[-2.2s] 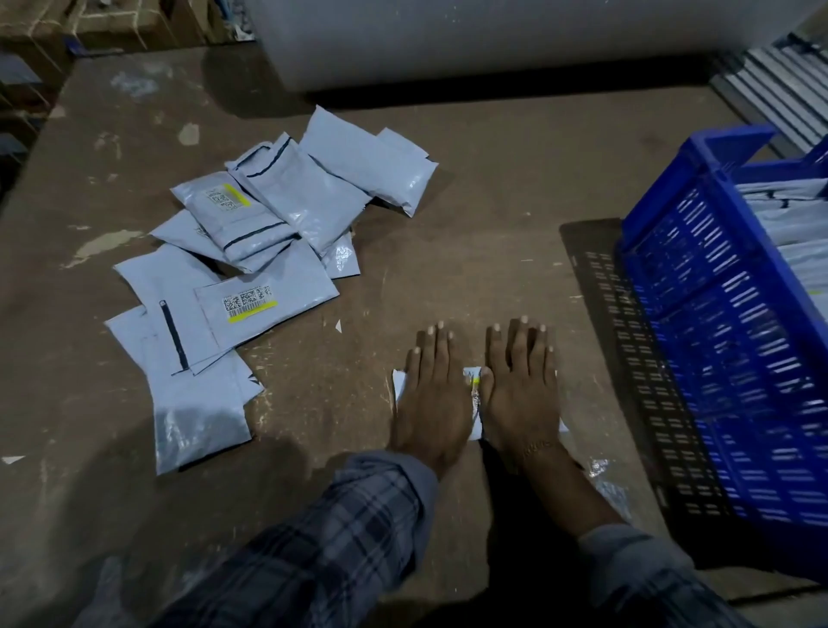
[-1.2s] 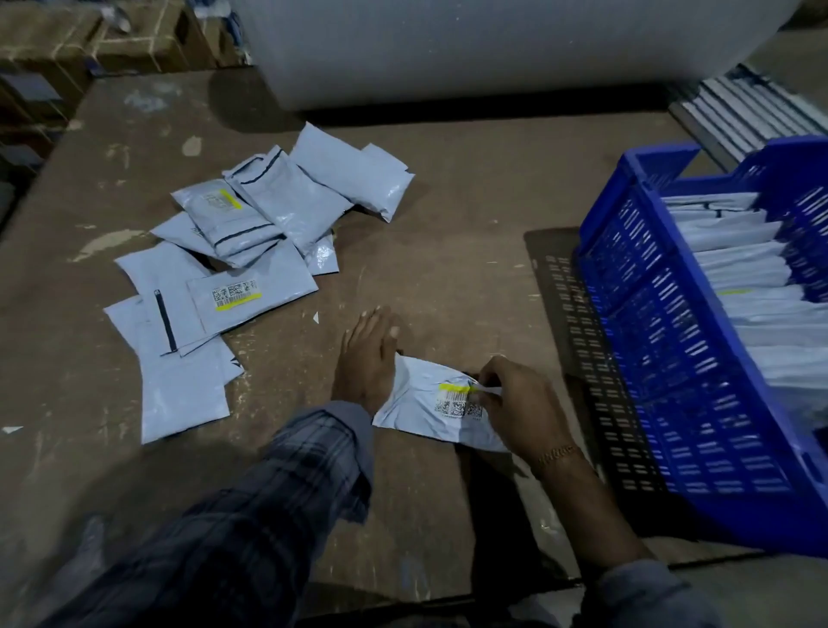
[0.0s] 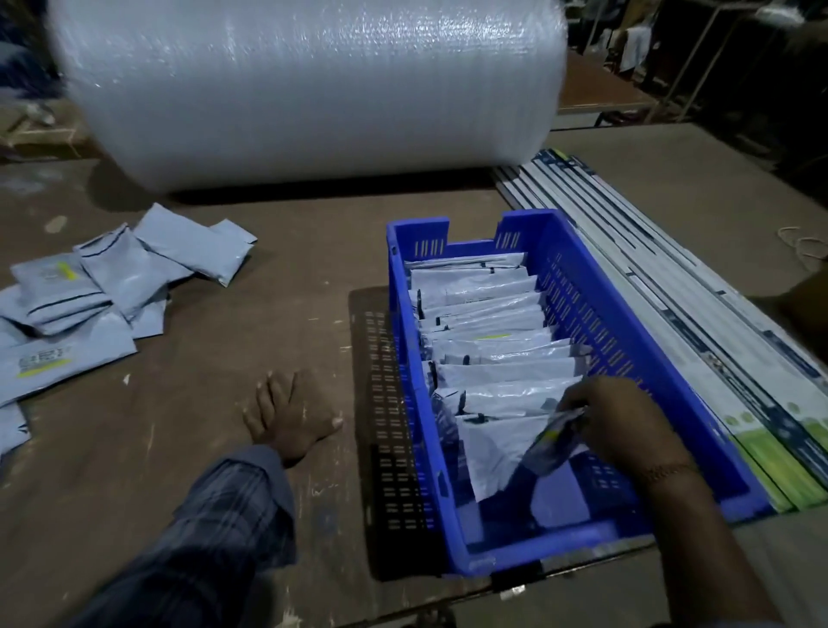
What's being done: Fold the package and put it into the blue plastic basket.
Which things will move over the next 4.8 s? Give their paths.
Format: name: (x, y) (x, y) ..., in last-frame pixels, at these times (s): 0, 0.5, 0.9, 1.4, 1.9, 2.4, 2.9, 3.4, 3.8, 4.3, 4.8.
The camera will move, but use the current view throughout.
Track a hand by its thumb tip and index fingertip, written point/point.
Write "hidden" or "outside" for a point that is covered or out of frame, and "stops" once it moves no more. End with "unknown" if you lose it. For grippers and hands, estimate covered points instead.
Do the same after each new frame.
white mailer package with yellow-striped label: (520, 448) (520, 456) (520, 455) (496, 453) (496, 453) hidden hidden hidden hidden hidden hidden
white mailer package with yellow label and black strip: (192, 242) (192, 242) (192, 242) (192, 242) (192, 242) (192, 242) (200, 243) (220, 347) (192, 443) (203, 448) (208, 447)
left hand: (343, 417)/(294, 370) (340, 418)/(296, 379) (340, 418)/(297, 380) (252, 429)/(257, 411) (145, 418)/(146, 384) (141, 396)/(138, 368) (134, 414)/(132, 370) (134, 405)/(130, 371) (141, 404)/(145, 374) (171, 426)/(190, 404) (182, 426)/(196, 399)
right hand: (587, 434)/(562, 425) (567, 433)/(560, 419) (575, 436)/(576, 417) (478, 388)/(494, 363) (223, 325)/(225, 316) (208, 274)/(227, 274) (212, 278)/(235, 242) (262, 371)/(263, 346) (215, 495)/(231, 433) (220, 429)/(241, 405) (225, 429)/(243, 402)

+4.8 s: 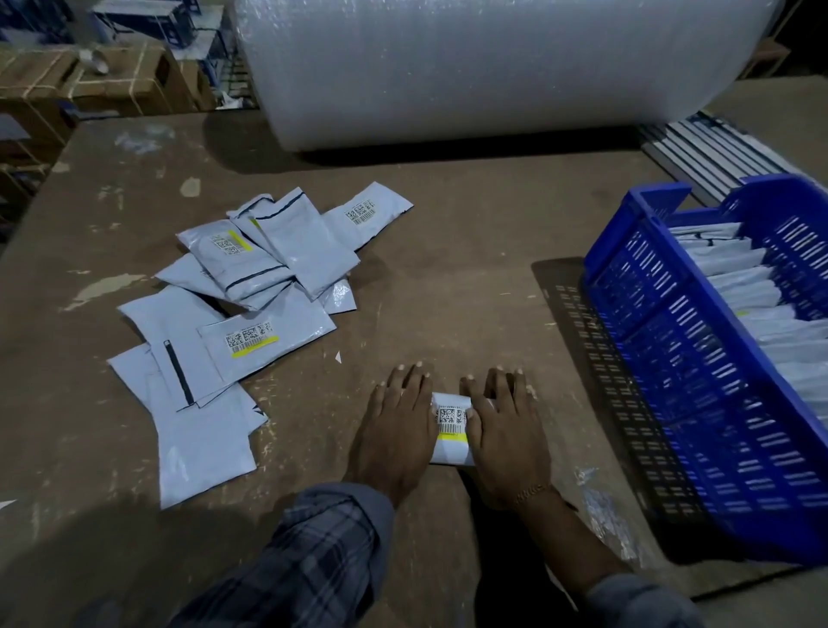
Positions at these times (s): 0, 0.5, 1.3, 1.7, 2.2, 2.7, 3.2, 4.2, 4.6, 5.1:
white mailer package with yellow label and black strip: (450, 429) (451, 427) (452, 428) (449, 429) (453, 429) (467, 435) (460, 453) (461, 444) (461, 444) (464, 456)
left hand: (426, 408)/(421, 378) (428, 412)/(421, 377) (431, 409)/(423, 369) (425, 411)/(425, 377) (394, 396)/(391, 368) (442, 439)/(421, 413) (425, 420)/(392, 392) (448, 413)/(405, 388) (444, 417)/(408, 391) (412, 403)/(399, 386)
right hand: (478, 412)/(476, 383) (474, 408)/(476, 378) (472, 421)/(480, 389) (472, 431)/(475, 393) (479, 432)/(505, 434) (478, 413)/(482, 374) (482, 427)/(480, 391) (481, 413)/(483, 380) (482, 424)/(483, 382) (494, 453)/(496, 427)

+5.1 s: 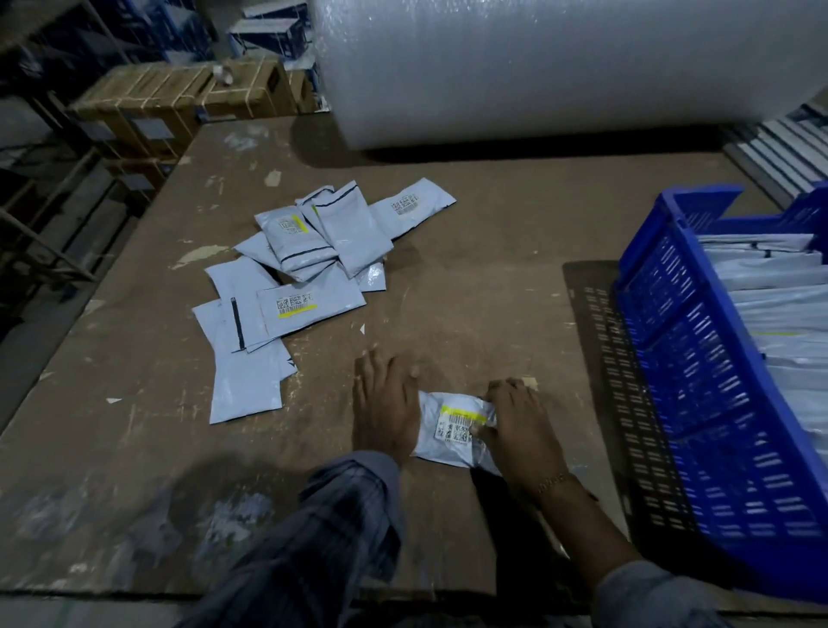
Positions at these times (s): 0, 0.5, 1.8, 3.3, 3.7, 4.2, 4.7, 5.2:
white mailer package with yellow label and black strip: (455, 430) (590, 342) outside hidden hidden hidden hidden hidden
white mailer package with yellow label and black strip: (353, 228) (353, 228) (353, 228) (353, 228) (348, 227) (377, 241) (412, 404) (423, 406)
left hand: (409, 371)/(405, 359) (468, 344)/(463, 358) (575, 391)/(533, 354) (355, 364)/(338, 348) unknown
right hand: (483, 432)/(489, 409) (656, 371)/(657, 338) outside (421, 273)/(414, 268) (361, 247)/(389, 226) (419, 287)/(414, 275) (480, 445)/(465, 412) (439, 394)/(446, 366)

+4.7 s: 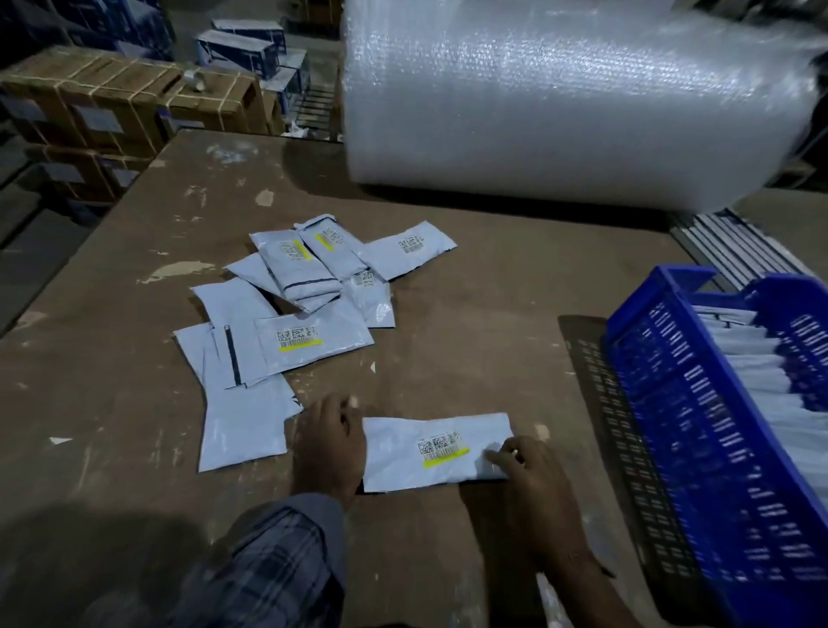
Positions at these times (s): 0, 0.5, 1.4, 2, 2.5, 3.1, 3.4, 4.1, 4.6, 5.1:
white mailer package with yellow label and black strip: (436, 451) (439, 451) (446, 451) (448, 452) (464, 474) (472, 447) (476, 448) (476, 458) (744, 386) outside
left hand: (348, 401)/(351, 417) (418, 436)/(410, 401) (432, 439)/(431, 408) (438, 451)/(440, 414) (406, 431)/(406, 421) (455, 423)/(445, 388) (465, 441)/(461, 401) (483, 457)/(454, 426) (753, 361)/(758, 354) outside
right hand: (507, 495)/(492, 460) (463, 440)/(465, 410) (465, 446)/(460, 417) (461, 451)/(456, 420) (482, 445)/(470, 411) (498, 436)/(510, 410) (491, 439)/(493, 412) (502, 458)/(504, 441) (778, 391)/(771, 344) outside

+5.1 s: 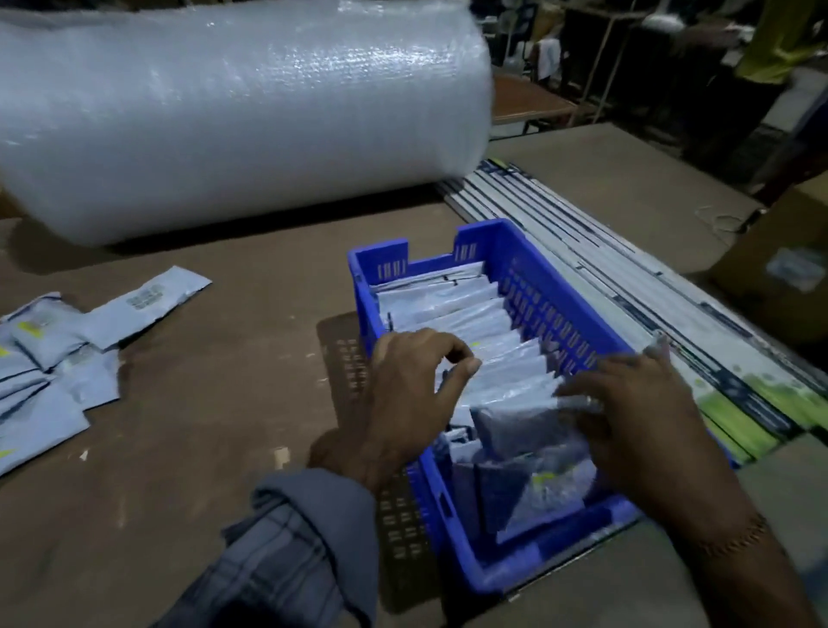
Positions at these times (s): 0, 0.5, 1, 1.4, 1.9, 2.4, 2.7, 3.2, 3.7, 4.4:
white mailer package with yellow label and black strip: (541, 422) (512, 489) (508, 490) (496, 466) (490, 460) (487, 464) hidden hidden hidden hidden
white mailer package with plain barcode label: (142, 303) (142, 303) (142, 303) (142, 303) (142, 303) (142, 303) (142, 303) (142, 303) (142, 303) (173, 407)
left hand: (473, 357)/(468, 363) (432, 368)/(444, 379) (437, 366)/(442, 384) (439, 366)/(439, 385) (439, 367)/(439, 387) (405, 365)/(407, 339) (241, 419)/(238, 394) (110, 515)/(79, 484) (65, 502)/(66, 465) (52, 503)/(36, 497)
right hand: (580, 431)/(562, 416) (537, 474)/(525, 452) (531, 487)/(505, 434) (535, 476)/(513, 440) (502, 435)/(488, 408) (496, 441)/(502, 403) (387, 398)/(399, 383) (146, 438)/(140, 423) (112, 371)/(121, 367) (142, 491)/(138, 481)

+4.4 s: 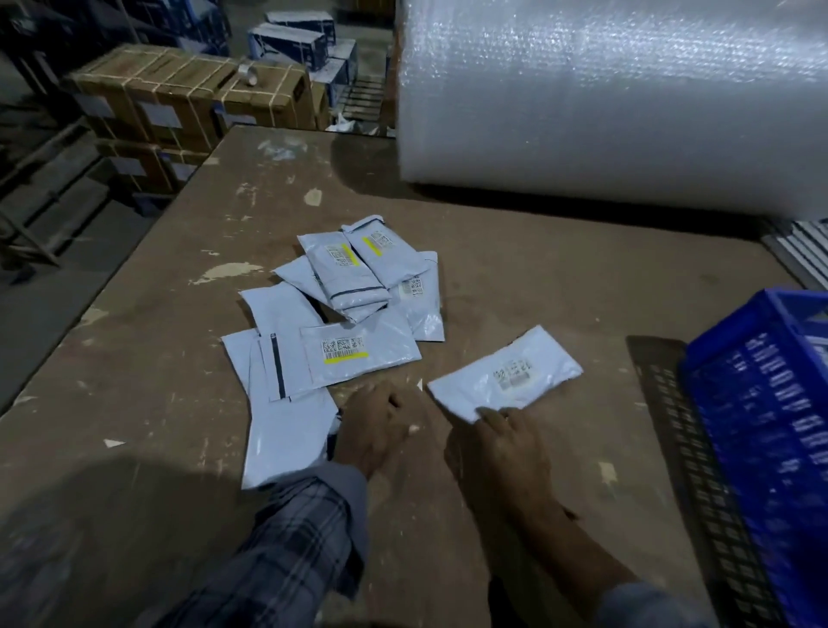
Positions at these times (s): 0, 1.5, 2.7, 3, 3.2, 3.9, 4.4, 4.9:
white mailer package with plain barcode label: (506, 374) (480, 478) (480, 479) (479, 480) (485, 510) (538, 498) (528, 491) (527, 492)
left hand: (410, 422)/(400, 411) (472, 467)/(468, 431) (466, 481)/(465, 435) (473, 485)/(466, 450) (461, 480)/(452, 469) (524, 469)/(514, 428) (515, 487)/(513, 443) (520, 477)/(511, 435)
right hand: (485, 447)/(482, 436) (508, 472)/(503, 439) (507, 475)/(506, 443) (509, 476)/(544, 455) (532, 507)/(555, 501) (565, 512)/(565, 475) (558, 485)/(556, 450) (564, 486)/(564, 450)

